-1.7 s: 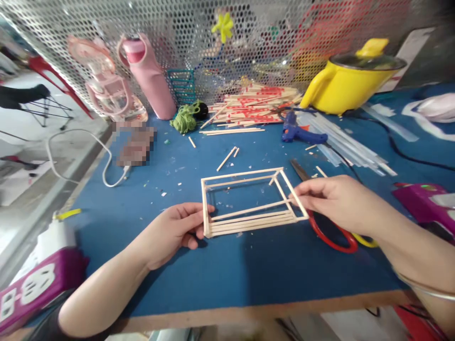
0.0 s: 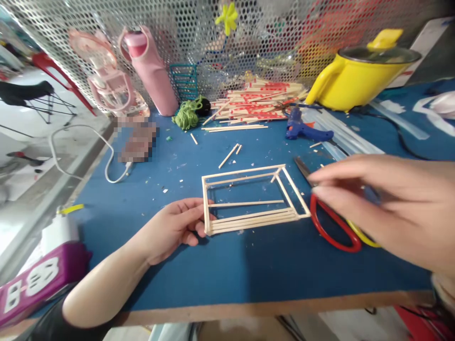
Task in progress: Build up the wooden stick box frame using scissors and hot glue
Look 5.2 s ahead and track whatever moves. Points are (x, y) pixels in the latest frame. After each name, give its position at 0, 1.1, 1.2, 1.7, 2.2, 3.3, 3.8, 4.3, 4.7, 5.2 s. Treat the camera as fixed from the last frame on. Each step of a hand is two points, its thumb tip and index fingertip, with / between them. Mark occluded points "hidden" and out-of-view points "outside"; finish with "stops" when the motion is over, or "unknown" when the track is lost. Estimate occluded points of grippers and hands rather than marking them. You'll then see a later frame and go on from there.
long wooden stick: (247, 204) (246, 212) (244, 203) (235, 202) (245, 209) (245, 208) (259, 192) (294, 299) outside outside
scissors with red and yellow handles: (327, 203) (327, 203) (327, 203) (327, 203) (327, 203) (327, 203) (327, 203) (327, 203) (335, 202) outside
left hand: (212, 209)/(217, 209) (213, 217)/(217, 205) (213, 217)/(217, 208) (216, 217)/(219, 210) (213, 213)/(216, 205) (208, 211)/(215, 205) (183, 200)/(186, 199) (269, 267)/(275, 248) (314, 294)/(305, 305) (356, 330)/outside

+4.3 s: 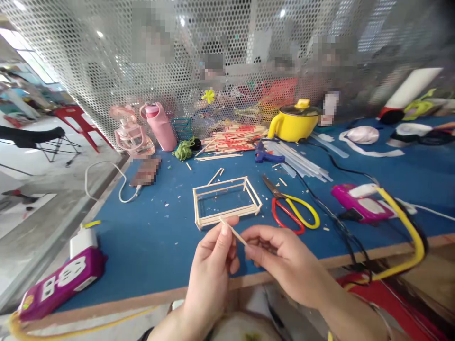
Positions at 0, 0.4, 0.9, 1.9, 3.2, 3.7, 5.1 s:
long wooden stick: (242, 241) (239, 278) (256, 280) (265, 313) (222, 177) (223, 192) (223, 210)
scissors with red and yellow handles: (285, 201) (284, 201) (341, 284) outside (280, 205) stops
left hand: (228, 225)/(236, 222) (249, 234)/(251, 248) (272, 251)/(278, 270) (292, 303)/(301, 329) (187, 178)/(182, 170) (197, 201)/(197, 208) (204, 216)/(203, 207)
right hand: (241, 248)/(228, 248) (287, 213)/(289, 201) (319, 294)/(301, 259) outside/(288, 313) (233, 186)/(226, 188) (230, 190)/(231, 195) (235, 203)/(234, 214)

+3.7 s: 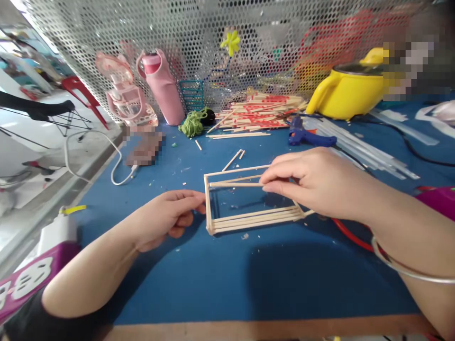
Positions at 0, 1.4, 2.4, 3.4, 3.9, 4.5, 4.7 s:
wooden stick box frame: (255, 198) (246, 201) (248, 204) (262, 205) (251, 196) stops
long wooden stick: (250, 185) (248, 211) (249, 215) (263, 186) (250, 198) (245, 208) (246, 208)
left hand: (210, 196)/(209, 205) (220, 218)/(216, 202) (223, 214)/(216, 206) (223, 211)/(220, 215) (214, 212)/(215, 205) (212, 208)/(214, 200) (211, 207)/(214, 201)
right hand: (266, 184)/(263, 190) (268, 203)/(265, 219) (291, 181)/(268, 183) (290, 197)/(266, 188) (271, 199)/(258, 204) (266, 202)/(250, 211) (266, 202)/(250, 212)

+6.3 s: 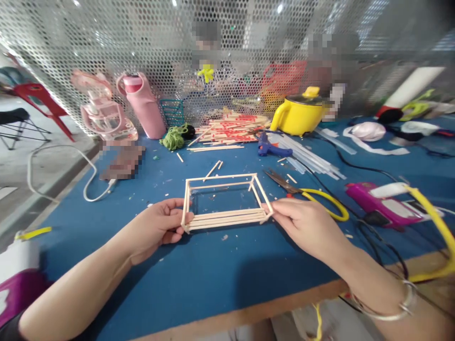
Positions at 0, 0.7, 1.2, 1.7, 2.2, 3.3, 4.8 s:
wooden stick box frame: (225, 202) (234, 220) (217, 242) (211, 203) (211, 207) stops
long wooden stick: (229, 212) (327, 226) (375, 260) (312, 265) (269, 290) (285, 317) outside
scissors with red and yellow handles: (303, 194) (303, 194) (303, 194) (303, 194) (303, 194) outside outside
left hand: (198, 215)/(194, 208) (171, 253)/(160, 226) (229, 307)/(258, 290) (223, 228)/(227, 205) (327, 286)/(319, 282) (343, 294)/(333, 322) outside
right hand: (273, 209)/(266, 218) (392, 240)/(365, 235) outside (419, 296)/(390, 289) (339, 277)/(318, 277) outside/(341, 305) outside

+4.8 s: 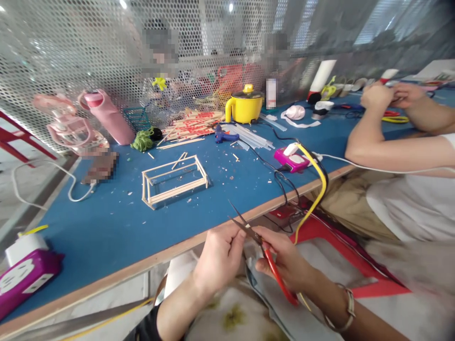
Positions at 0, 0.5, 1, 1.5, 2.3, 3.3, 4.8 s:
long wooden stick: (229, 239) (215, 240) (160, 163) (169, 168) (177, 184) (181, 187) (181, 182)
scissors with red and yellow handles: (267, 250) (259, 186) (241, 168) stops
left hand: (247, 231)/(253, 246) (232, 241)/(252, 236) (186, 161)/(180, 126) (108, 153)/(102, 147) (152, 187)/(159, 189) (157, 192)/(159, 188) (159, 183)/(160, 184)
right hand: (253, 258)/(247, 239) (254, 188)/(258, 178) (193, 156)/(188, 161) (187, 157)/(188, 162) (194, 173)/(195, 183) (209, 159)/(204, 155) (197, 174)/(199, 166)

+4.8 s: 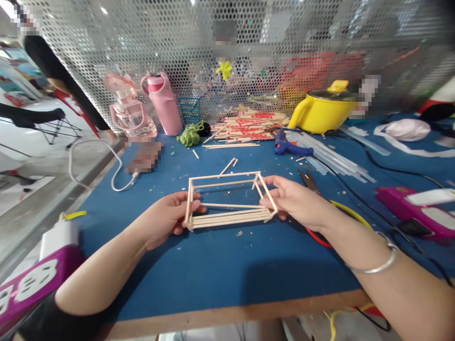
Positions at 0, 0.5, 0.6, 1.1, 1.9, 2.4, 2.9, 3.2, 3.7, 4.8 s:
left hand: (205, 201)/(202, 200) (206, 206)/(200, 220) (207, 205)/(200, 219) (210, 200)/(209, 197) (202, 199)/(207, 202) (202, 213)/(208, 209) (200, 212)/(208, 212) (205, 213)/(209, 221) (184, 199)/(183, 192) (239, 225)/(234, 228)
right hand: (258, 201)/(258, 187) (259, 201)/(259, 187) (260, 200)/(259, 187) (272, 197)/(267, 186) (241, 202)/(229, 208) (244, 202)/(235, 214) (240, 204)/(230, 216) (239, 205)/(230, 219) (240, 204)/(231, 215) (286, 177)/(281, 166)

